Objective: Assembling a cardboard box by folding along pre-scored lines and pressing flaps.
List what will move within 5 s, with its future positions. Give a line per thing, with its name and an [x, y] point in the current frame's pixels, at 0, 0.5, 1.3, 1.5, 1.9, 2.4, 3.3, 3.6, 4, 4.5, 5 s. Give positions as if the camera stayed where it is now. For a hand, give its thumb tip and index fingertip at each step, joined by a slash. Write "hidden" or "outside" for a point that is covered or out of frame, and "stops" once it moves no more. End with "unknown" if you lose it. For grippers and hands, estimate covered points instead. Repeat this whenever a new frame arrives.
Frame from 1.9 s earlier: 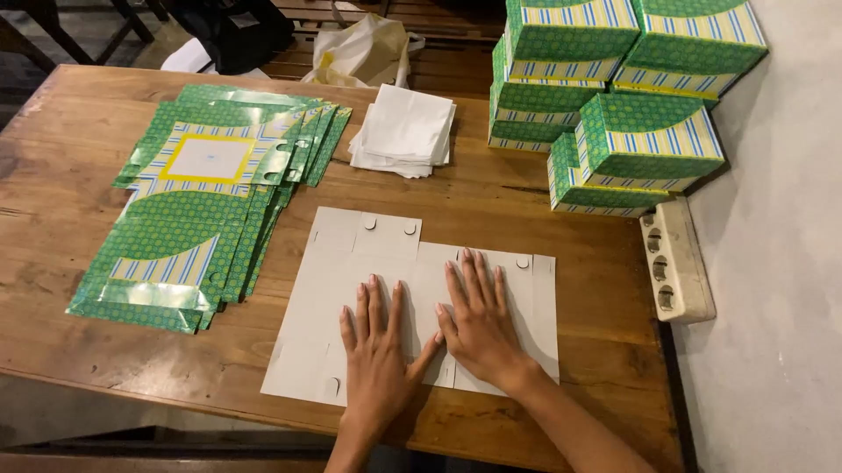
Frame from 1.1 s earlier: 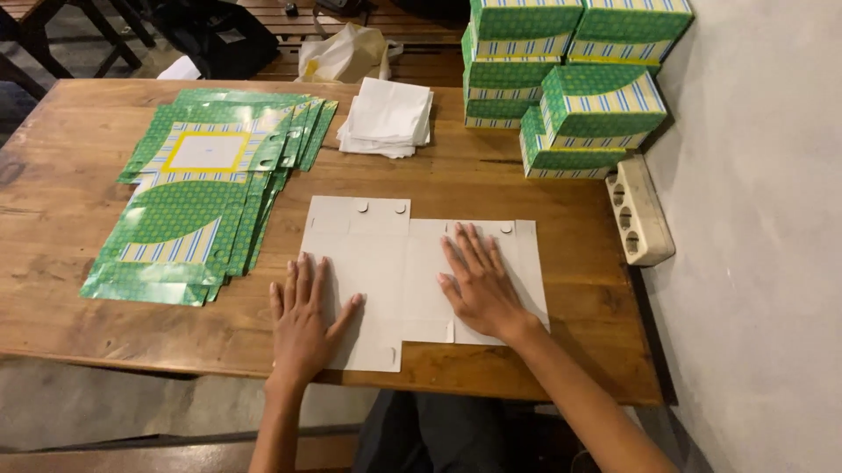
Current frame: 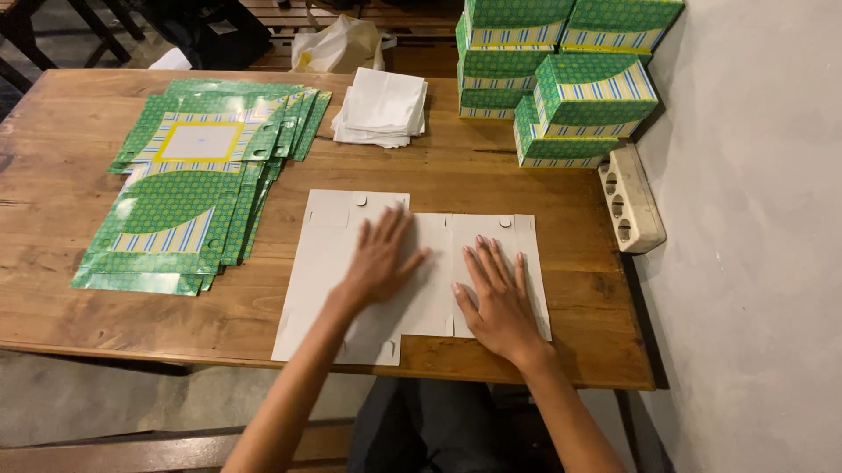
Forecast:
flat cardboard box blank, green patterned outside and white inside: [413, 276] [414, 276] [409, 254] [410, 254] [408, 250] stops
left hand: [427, 252]/[413, 214] [386, 238]/[370, 201] [411, 207]/[394, 165] [480, 240]/[476, 180] [502, 251]/[495, 199] [497, 240]/[501, 210] [499, 274]/[500, 209] [497, 277]/[501, 207] [503, 254]/[494, 192] [501, 270]/[503, 210] [502, 263]/[500, 208]
right hand: [454, 286]/[463, 251] [432, 280]/[443, 244] [501, 209]/[507, 193] [512, 196]/[515, 188] [517, 201]/[521, 196] [519, 194]/[523, 178] [535, 196]/[519, 182] [514, 207]/[507, 180] [508, 209]/[499, 191] [512, 210]/[503, 175] [517, 220]/[495, 181]

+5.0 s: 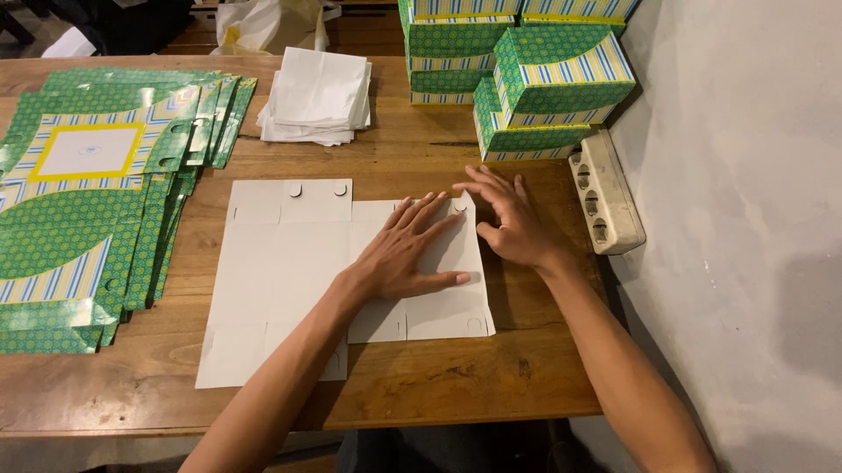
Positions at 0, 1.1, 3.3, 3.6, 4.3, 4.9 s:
left hand: [467, 287]/[462, 218] [470, 288]/[465, 210] [471, 294]/[464, 215] [468, 293]/[464, 212] [471, 307]/[466, 212] [474, 310]/[463, 210]

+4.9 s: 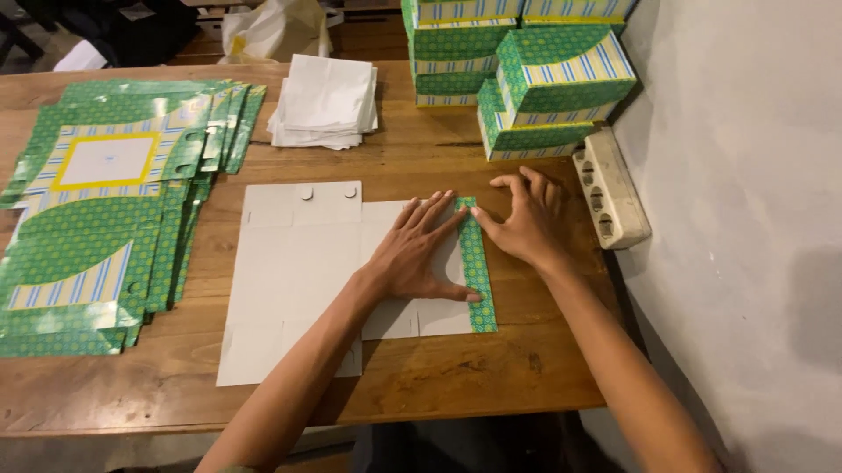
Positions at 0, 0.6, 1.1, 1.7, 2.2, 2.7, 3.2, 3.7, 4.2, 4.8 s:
right hand: [473, 213]/[495, 186] [476, 258]/[500, 191] [487, 316]/[506, 236] [476, 253]/[500, 202] [469, 208]/[498, 172] [474, 265]/[501, 205] [480, 293]/[498, 230] [474, 244]/[495, 198] [468, 197]/[488, 173] [476, 265]/[497, 208]

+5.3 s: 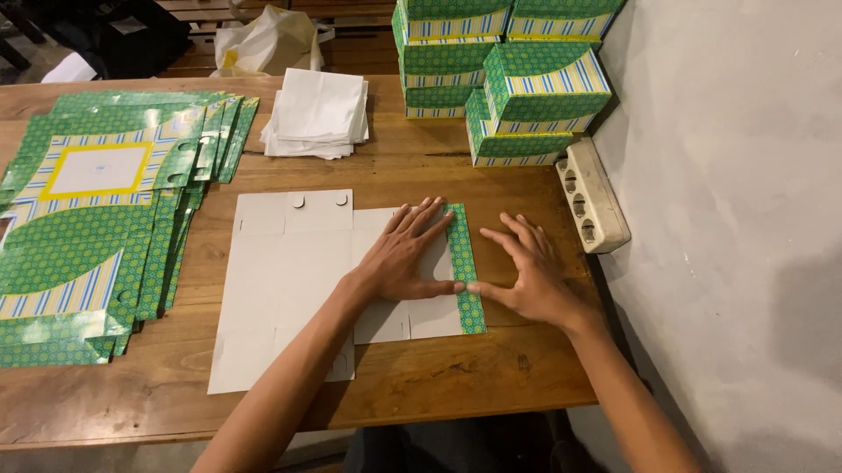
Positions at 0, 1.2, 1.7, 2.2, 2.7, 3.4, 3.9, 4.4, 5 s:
flat cardboard box blank, green patterned outside and white inside: [350, 281] [368, 268] [345, 244] [345, 269] [363, 269] [356, 263] stops
left hand: [463, 295]/[454, 213] [400, 345]/[389, 244] [205, 348]/[216, 308] [217, 206]/[165, 156] [443, 254]/[437, 223] [468, 285]/[453, 221] [464, 294]/[454, 218] stops
right hand: [469, 293]/[480, 232] [499, 234]/[501, 206] [511, 212]/[514, 232] [466, 247]/[464, 224] [484, 239]/[481, 222] [462, 212]/[465, 202] [460, 254]/[461, 202] [466, 293]/[466, 198] [465, 220]/[468, 200]

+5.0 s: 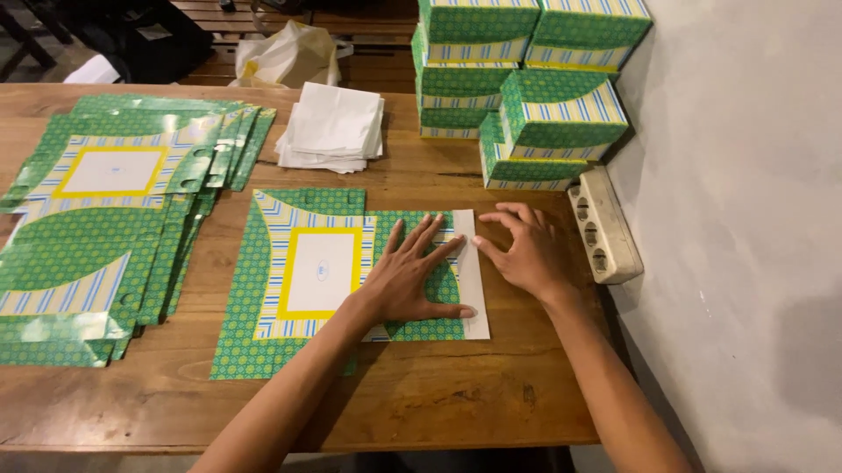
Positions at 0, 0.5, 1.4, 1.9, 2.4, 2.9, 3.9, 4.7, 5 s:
flat cardboard box blank, green patterned outside and white inside: [358, 279] [358, 278] [359, 277] [411, 271] [387, 231] [382, 250] [382, 260] stops
left hand: [472, 321]/[466, 240] [471, 319]/[465, 240] [470, 295]/[450, 216] [375, 276]/[379, 246] [249, 136]/[295, 115] [342, 198]/[313, 163] [423, 353]/[437, 253] [435, 353]/[430, 246] [441, 357]/[430, 244]
right hand: [476, 242]/[480, 222] [473, 258]/[477, 223] [465, 248]/[484, 228] [524, 209]/[513, 182] [514, 386]/[434, 381] [434, 362]/[389, 359] [455, 348]/[446, 334] [446, 351]/[416, 285] [449, 362]/[417, 281]

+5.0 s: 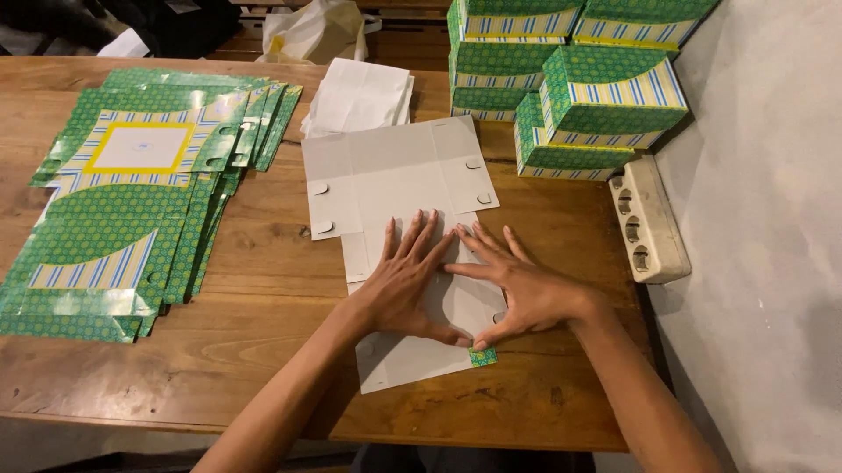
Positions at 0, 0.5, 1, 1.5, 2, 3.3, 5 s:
left hand: [464, 352]/[457, 234] [460, 354]/[459, 234] [462, 356]/[460, 236] [462, 353]/[461, 236] [462, 354]/[462, 236] [369, 400]/[341, 370] unknown
right hand: [473, 358]/[442, 272] [474, 380]/[443, 274] [478, 350]/[447, 269] [481, 372]/[445, 267] [485, 382]/[445, 268] [459, 362]/[419, 276] [395, 359]/[398, 290]

